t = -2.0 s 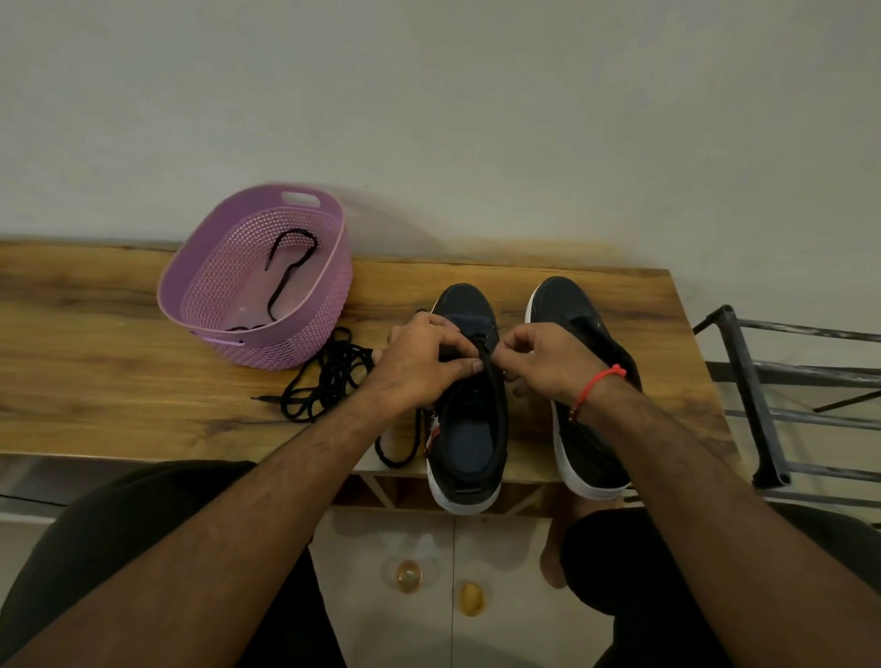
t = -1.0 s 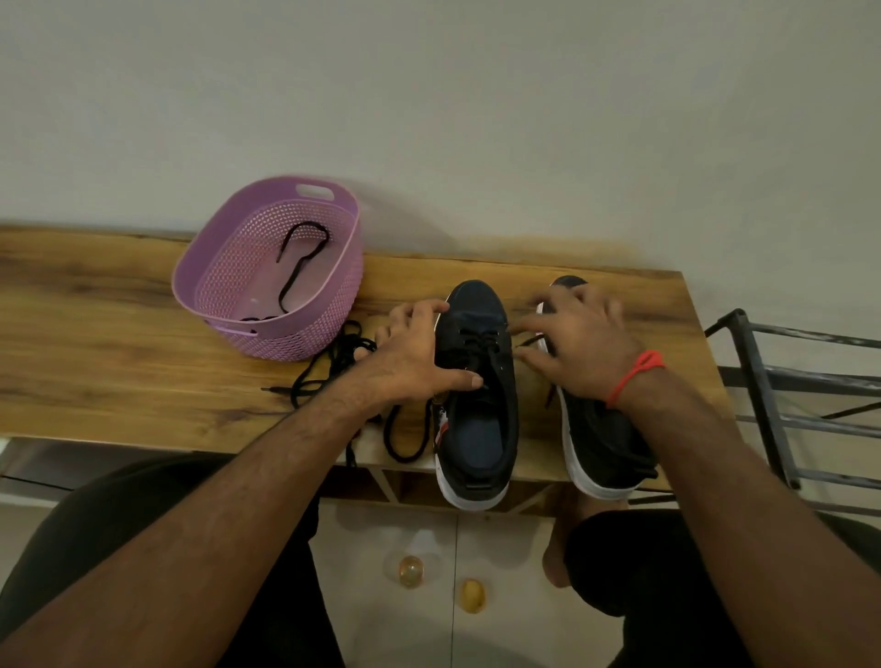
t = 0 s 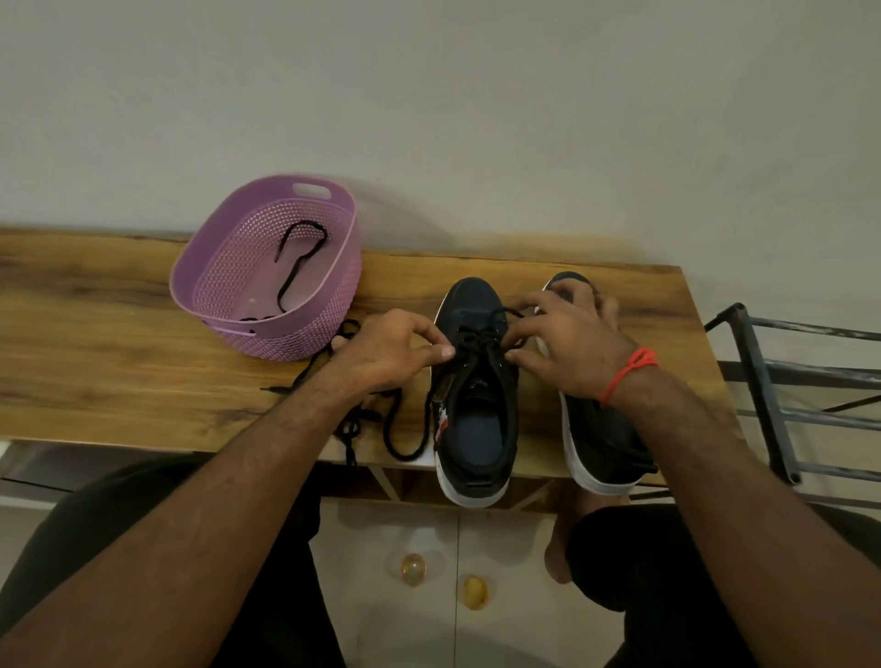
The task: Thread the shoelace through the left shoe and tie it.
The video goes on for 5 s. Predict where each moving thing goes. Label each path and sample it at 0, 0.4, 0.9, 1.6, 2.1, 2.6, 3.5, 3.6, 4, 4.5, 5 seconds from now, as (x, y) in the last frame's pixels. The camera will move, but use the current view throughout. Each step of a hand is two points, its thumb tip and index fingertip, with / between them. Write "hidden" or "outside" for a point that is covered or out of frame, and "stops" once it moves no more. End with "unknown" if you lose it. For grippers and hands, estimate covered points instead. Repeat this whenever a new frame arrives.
black shoelace: (478, 344) (480, 348) (480, 351) (479, 350) (492, 333) (553, 258) (683, 28) (701, 20) outside outside (507, 356)
left hand: (457, 347)/(451, 347) (452, 355)/(445, 363) (466, 352)/(460, 354) (435, 351)/(449, 343) (468, 261)/(496, 278) outside unknown
right hand: (503, 354)/(500, 349) (513, 358)/(523, 358) (497, 354)/(496, 349) (507, 353)/(503, 351) (522, 231)/(514, 268) outside unknown

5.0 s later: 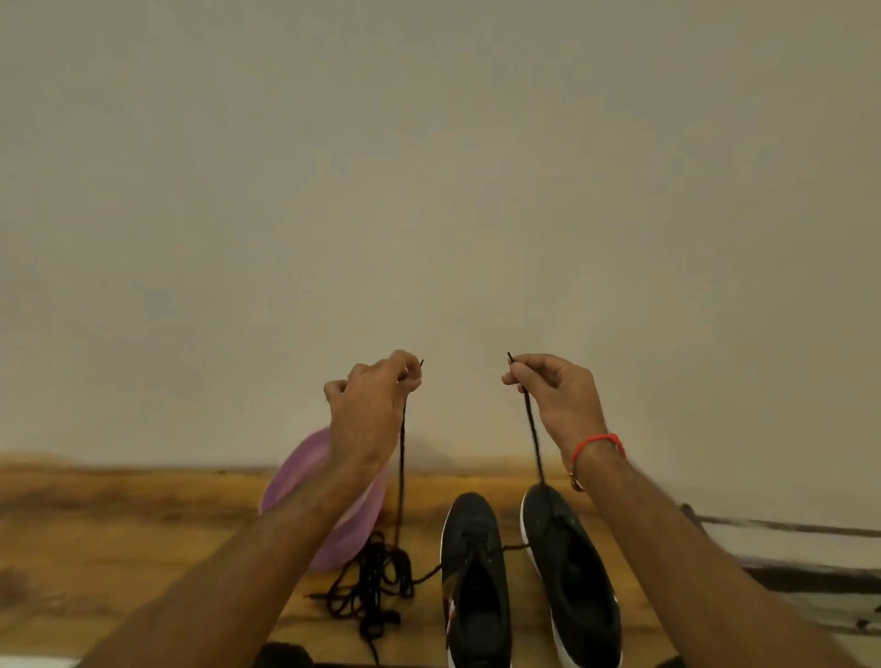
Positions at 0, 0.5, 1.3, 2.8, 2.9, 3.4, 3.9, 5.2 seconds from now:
black sneaker with white sole: (476, 588) (472, 572) (470, 573) (466, 569) (464, 565) (467, 572) (460, 567) (467, 573)
black shoelace: (475, 537) (476, 537) (468, 554) (442, 545) (451, 538) (450, 515) (447, 539) (454, 554)
left hand: (414, 373)/(420, 371) (475, 544)/(461, 550) (461, 560)/(464, 568) (430, 502)/(440, 512) (452, 529)/(456, 551) (439, 485)/(453, 488) (461, 552)/(462, 549) (446, 523)/(447, 515)
right hand: (516, 370)/(510, 367) (488, 524)/(488, 527) (472, 555)/(475, 550) (453, 545)/(452, 540) (454, 530)/(452, 527) (446, 562)/(452, 550) (451, 530)/(447, 520) (462, 568)/(479, 541)

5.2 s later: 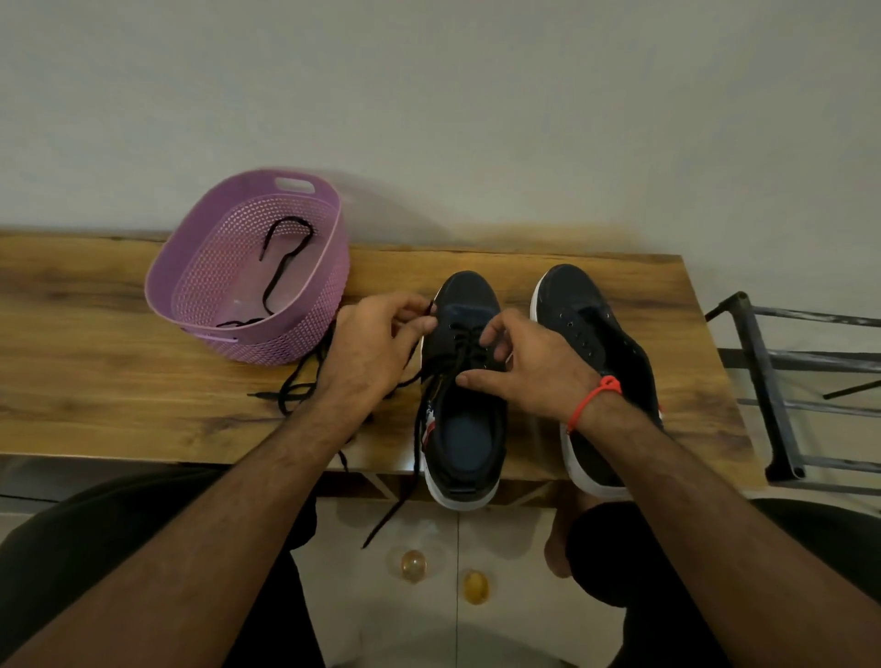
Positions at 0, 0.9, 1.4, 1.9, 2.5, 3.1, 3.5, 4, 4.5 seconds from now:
black shoelace: (443, 358) (481, 358) (484, 359) (487, 360) (485, 358) (498, 348) (474, 350) (490, 347) (478, 347)
left hand: (432, 319)/(434, 308) (485, 367)/(477, 357) (485, 363)/(473, 354) (484, 357)/(478, 351) (489, 365)/(481, 359) (473, 372)/(460, 324) (474, 406)/(447, 304) (456, 375)/(453, 334) (452, 331)/(443, 322)
right hand: (455, 378)/(480, 343) (491, 352)/(491, 367) (491, 351)/(493, 364) (498, 351)/(493, 363) (495, 349)/(491, 361) (558, 294)/(551, 299) (493, 366)/(486, 350) (531, 339)/(522, 308) (534, 341)/(530, 307)

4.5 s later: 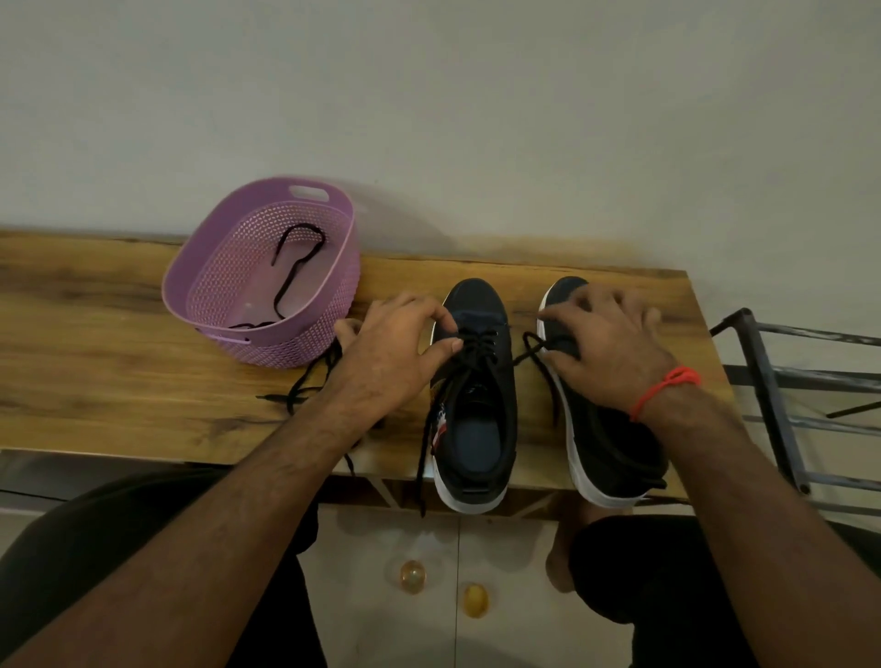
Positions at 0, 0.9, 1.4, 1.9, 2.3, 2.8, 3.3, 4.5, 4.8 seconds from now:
black shoelace: (487, 354) (482, 358) (483, 347) (532, 326) (612, 269) (671, 167) (665, 105) (547, 256) (522, 250)
left hand: (463, 338)/(454, 328) (438, 356)/(433, 365) (457, 332)/(465, 348) (503, 230)/(547, 267) unknown
right hand: (542, 350)/(539, 317) (521, 369)/(528, 369) (510, 332)/(506, 347) (581, 188)/(543, 225) unknown

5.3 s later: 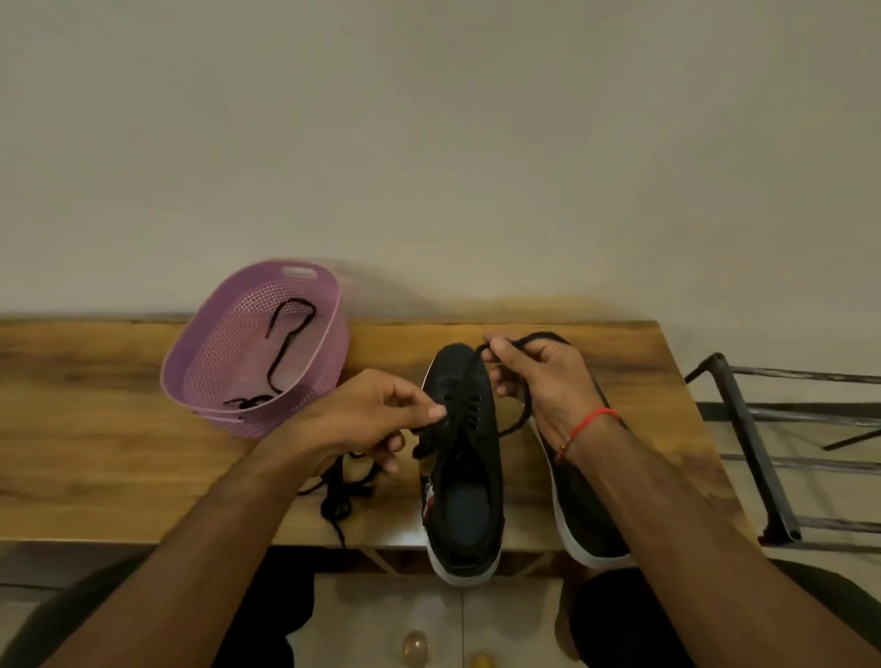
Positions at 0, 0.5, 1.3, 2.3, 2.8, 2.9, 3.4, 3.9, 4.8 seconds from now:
black shoelace: (468, 386) (473, 376) (446, 382) (442, 343) (462, 404) (463, 409) (462, 412) (458, 415) (471, 406)
left hand: (443, 411)/(444, 424) (484, 431)/(488, 422) (426, 337)/(439, 390) (336, 306)/(348, 321) (321, 390)/(297, 390) (321, 399)/(296, 391) (436, 431)/(446, 409) (420, 412)/(431, 404) (418, 413)/(427, 398)
right hand: (493, 345)/(483, 343) (479, 354)/(467, 342) (471, 376)/(453, 369) (516, 342)/(505, 341) (606, 358)/(614, 370) (619, 374)/(630, 379) (482, 421)/(470, 405) (500, 402)/(487, 399) (494, 370)/(492, 356)

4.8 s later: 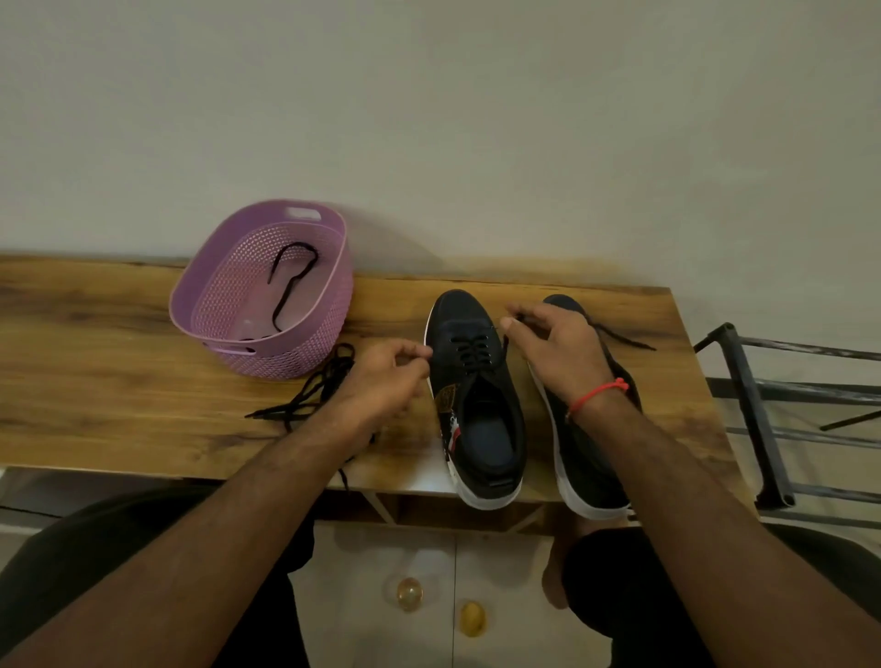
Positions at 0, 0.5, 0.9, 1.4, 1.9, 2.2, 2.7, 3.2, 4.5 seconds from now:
black shoelace: (479, 358) (463, 332) (455, 353) (464, 350) (469, 348) (466, 350) (461, 352) (459, 369) (513, 358)
left hand: (425, 363)/(435, 349) (465, 326)/(488, 306) (439, 357)/(442, 368) (467, 367)/(476, 359) (475, 362)/(481, 353) (472, 360)/(471, 352) (448, 379)/(437, 366) (392, 360)/(393, 353) (518, 381)/(516, 373)
right hand: (504, 322)/(502, 309) (457, 356)/(440, 350) (469, 354)/(455, 348) (467, 360)/(464, 353) (475, 357)/(476, 345) (473, 361)/(472, 350) (476, 357)/(480, 355) (519, 399)/(534, 400) (515, 282)/(483, 295)

